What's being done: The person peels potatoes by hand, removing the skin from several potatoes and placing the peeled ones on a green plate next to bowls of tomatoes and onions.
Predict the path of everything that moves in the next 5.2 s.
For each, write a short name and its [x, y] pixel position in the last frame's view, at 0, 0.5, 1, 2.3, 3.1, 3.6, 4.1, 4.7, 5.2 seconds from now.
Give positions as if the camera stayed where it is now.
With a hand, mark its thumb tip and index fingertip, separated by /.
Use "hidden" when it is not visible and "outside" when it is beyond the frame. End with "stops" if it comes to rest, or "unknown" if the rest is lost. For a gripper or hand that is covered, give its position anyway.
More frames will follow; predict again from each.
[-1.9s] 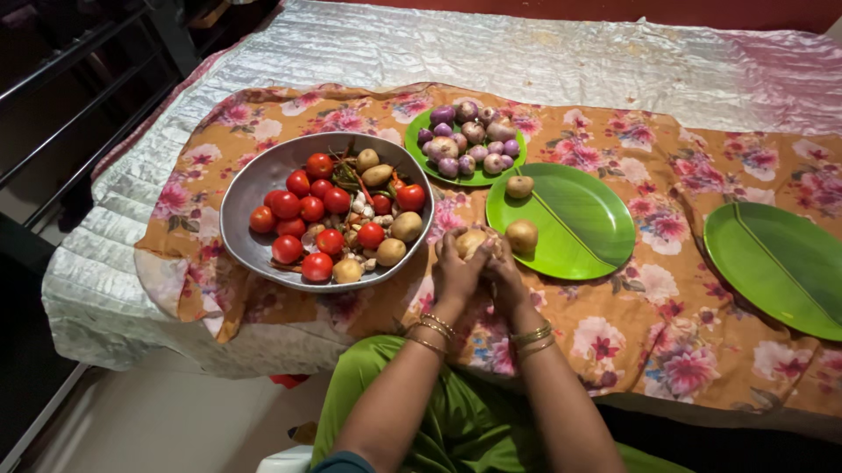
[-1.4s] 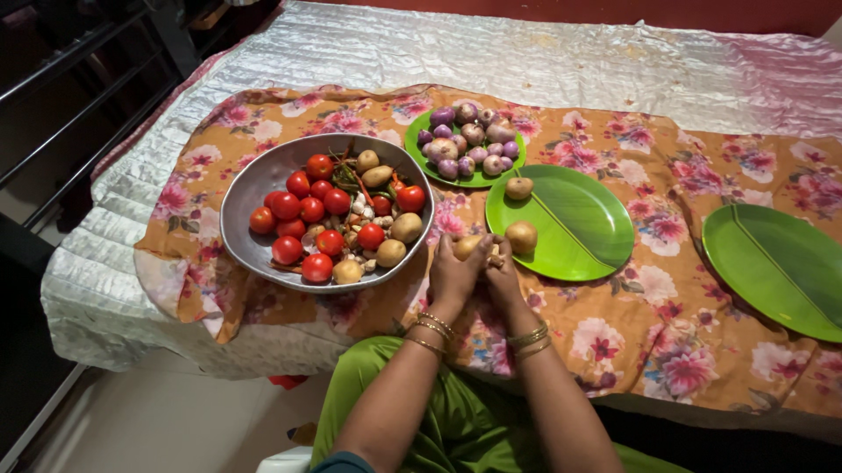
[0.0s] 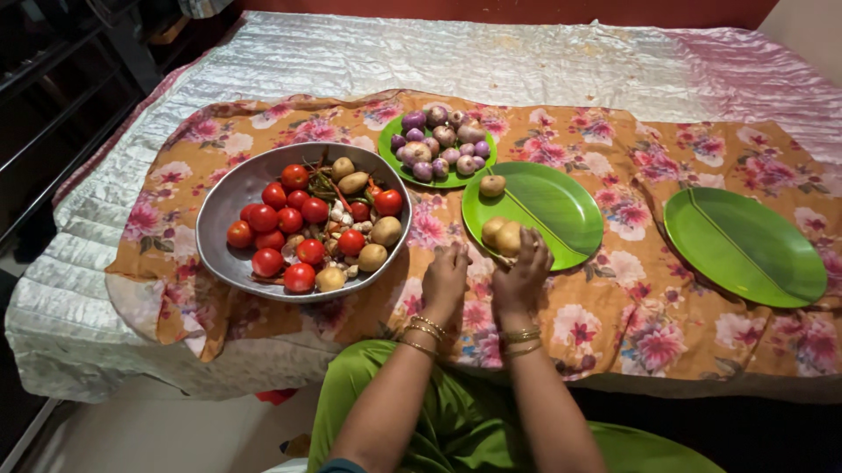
small potato: [372, 258] [372, 258] [372, 258] hidden hidden hidden [454, 268] [459, 271] [462, 273]
small beige cloth: [503, 259] [501, 257] hidden [472, 266] [471, 266] [475, 269] [468, 278] hidden hidden
left hand: [464, 247]/[468, 259] [471, 252]/[467, 264] [474, 253]/[469, 260] [399, 228]/[372, 220] [387, 229]/[368, 216] [445, 232]/[444, 222] [434, 238]/[438, 230] [471, 255]/[461, 240] [448, 244]/[459, 244]
right hand: [502, 254]/[524, 227] [502, 254]/[532, 225] [476, 255]/[484, 233] [467, 264]/[463, 254] [465, 263]/[463, 255] [468, 272]/[465, 250] [466, 257]/[460, 235] [473, 254]/[461, 260] [474, 254]/[462, 251]

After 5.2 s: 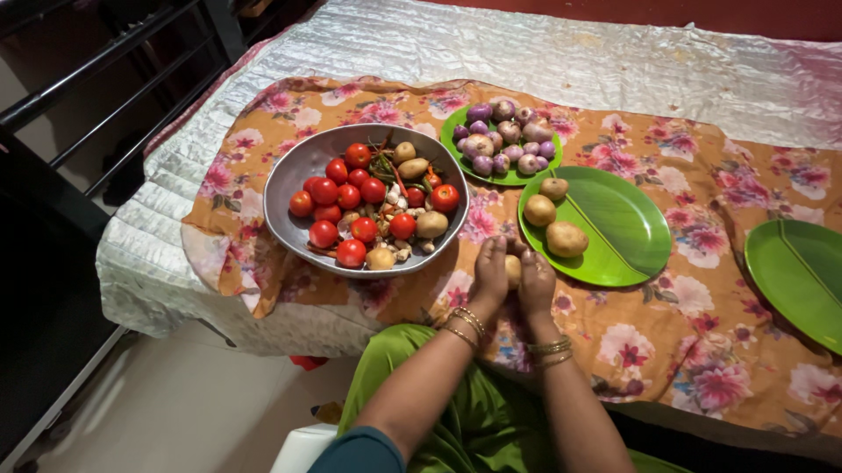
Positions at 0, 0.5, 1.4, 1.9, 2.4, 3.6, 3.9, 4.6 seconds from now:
small potato: [512, 271] [517, 254] [508, 274] [506, 271] [505, 268] hidden hidden [509, 262]
left hand: [501, 239]/[512, 242] [498, 240]/[512, 223] [495, 242]/[515, 241] [503, 244]/[516, 244] [496, 236]/[497, 231] [508, 243]/[529, 237] [512, 242]/[549, 256] [492, 240]/[508, 239]
right hand: [527, 254]/[515, 249] [510, 257]/[516, 240] [527, 252]/[521, 252] [487, 276]/[494, 269] [500, 262]/[505, 250] [501, 263]/[503, 253] [496, 266]/[496, 257] [507, 257]/[510, 242]

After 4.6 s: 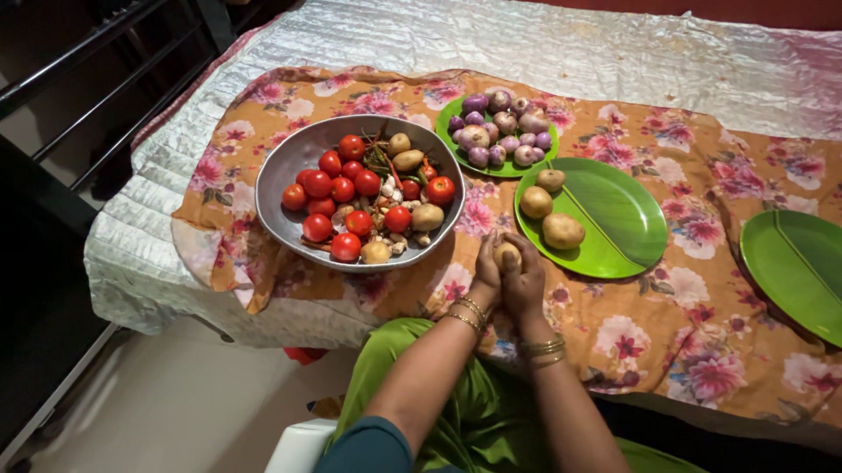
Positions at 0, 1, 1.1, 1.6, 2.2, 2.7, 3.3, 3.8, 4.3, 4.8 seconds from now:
small potato: [507, 255] [515, 252] [521, 251] [512, 262] [505, 241] [522, 271] [499, 240] [512, 254] [526, 269] hidden
small beige cloth: hidden hidden [508, 262] [490, 260] [514, 254] [534, 248] [528, 249] [529, 237] [526, 241] [548, 258]
left hand: [489, 233]/[505, 232] [490, 226]/[504, 243] [490, 226]/[506, 246] [456, 225]/[477, 226] [492, 232]/[509, 229] [525, 239]/[530, 257] [484, 227]/[506, 224] [508, 237]/[524, 222] [525, 237]/[530, 233] [541, 250]/[546, 237]
right hand: [505, 250]/[507, 235] [509, 253]/[517, 239] [521, 251]/[526, 241] [503, 260]/[507, 246] [499, 252]/[521, 224] [533, 251]/[535, 245] [538, 251]/[532, 247] [516, 248]/[530, 238] [546, 244]/[528, 236] [577, 246]/[556, 228]

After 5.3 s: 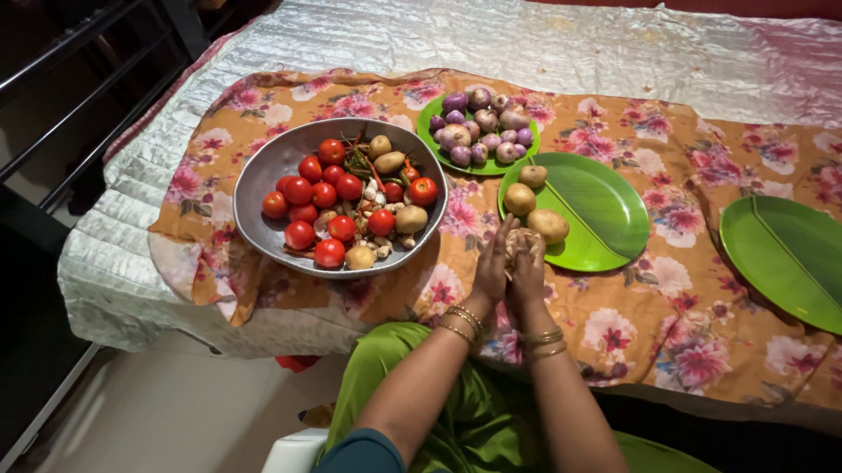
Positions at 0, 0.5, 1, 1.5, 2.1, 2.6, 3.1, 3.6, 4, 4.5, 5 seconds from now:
small potato: hidden hidden hidden [488, 250] [511, 256] [505, 252] [493, 250] [507, 244] [492, 243] [508, 244] [511, 248]
small beige cloth: [521, 246] [522, 245] [514, 254] [495, 260] [506, 269] [515, 256] [508, 263] [509, 261] [502, 266] [505, 267] [523, 263]
left hand: [498, 239]/[509, 218] [528, 251]/[507, 218] [501, 238]/[509, 232] [467, 233]/[476, 222] [494, 236]/[501, 220] [485, 235]/[495, 221] [473, 234]/[493, 225] [491, 230]/[501, 234] [472, 229]/[489, 236] [485, 229]/[482, 229] [506, 236]/[516, 233]
right hand: [526, 246]/[531, 233] [537, 246]/[522, 237] [529, 244]/[524, 234] [493, 268]/[492, 229] [528, 243]/[517, 246] [499, 249]/[507, 240] [496, 268]/[499, 233] [517, 244]/[514, 235] [509, 244]/[509, 237] [517, 244]/[518, 239] [539, 244]/[522, 238]

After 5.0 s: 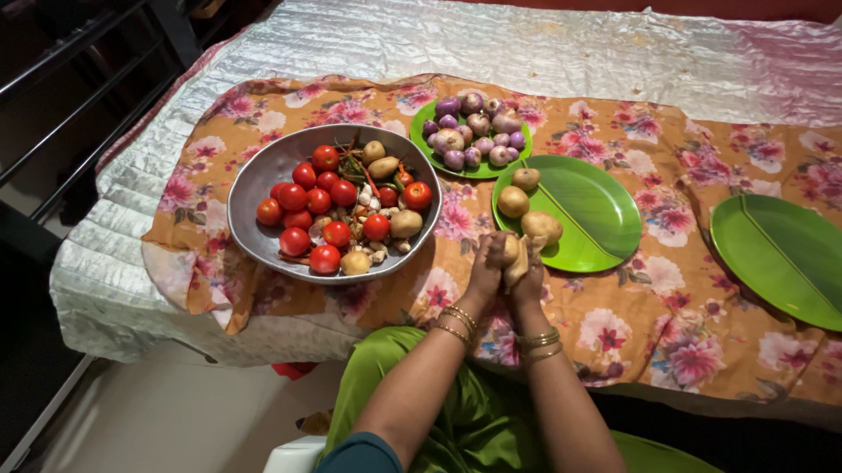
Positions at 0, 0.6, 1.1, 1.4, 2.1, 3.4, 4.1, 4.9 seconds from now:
small potato: [507, 248] [499, 250] [493, 247] [488, 248] [490, 243] [512, 260] [503, 254] [508, 267]
small beige cloth: [518, 263] [515, 263] [508, 261] [500, 264] [495, 264] [521, 285] [511, 283] [519, 287]
left hand: [500, 236]/[511, 234] [480, 230]/[488, 225] [472, 233]/[484, 229] [465, 235]/[480, 228] [477, 234]/[489, 222] [502, 240]/[512, 246] [493, 244]/[498, 237] [492, 245]/[513, 250]
right hand: [534, 244]/[517, 238] [520, 248]/[510, 246] [503, 247]/[505, 238] [495, 254]/[502, 235] [491, 257]/[495, 228] [538, 244]/[518, 252] [514, 244]/[504, 246] [536, 245]/[519, 253]

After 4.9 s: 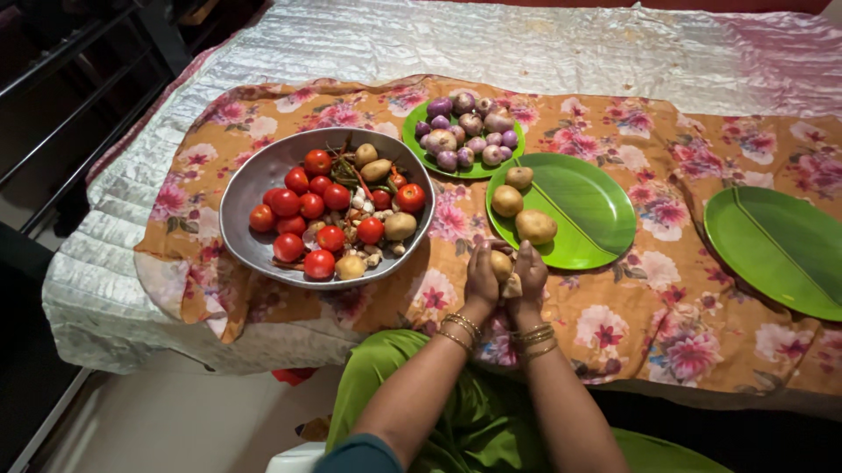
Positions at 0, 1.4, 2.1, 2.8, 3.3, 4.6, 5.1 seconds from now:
small potato: [500, 265] [478, 260] [507, 251] [536, 242] [562, 243] [561, 252] [561, 252]
small beige cloth: [512, 285] hidden hidden hidden [533, 250] [517, 251] [513, 254]
left hand: [483, 244]/[504, 248] [467, 245]/[473, 236] [499, 242]/[494, 231] [541, 272]/[520, 238] [534, 268]/[522, 244] [417, 217]/[413, 215] [410, 229]/[386, 216]
right hand: [527, 243]/[510, 251] [468, 261]/[480, 233] [514, 246]/[522, 237] [543, 245]/[572, 247] [523, 248]/[545, 241] [510, 245]/[512, 240] [505, 248]/[506, 244]

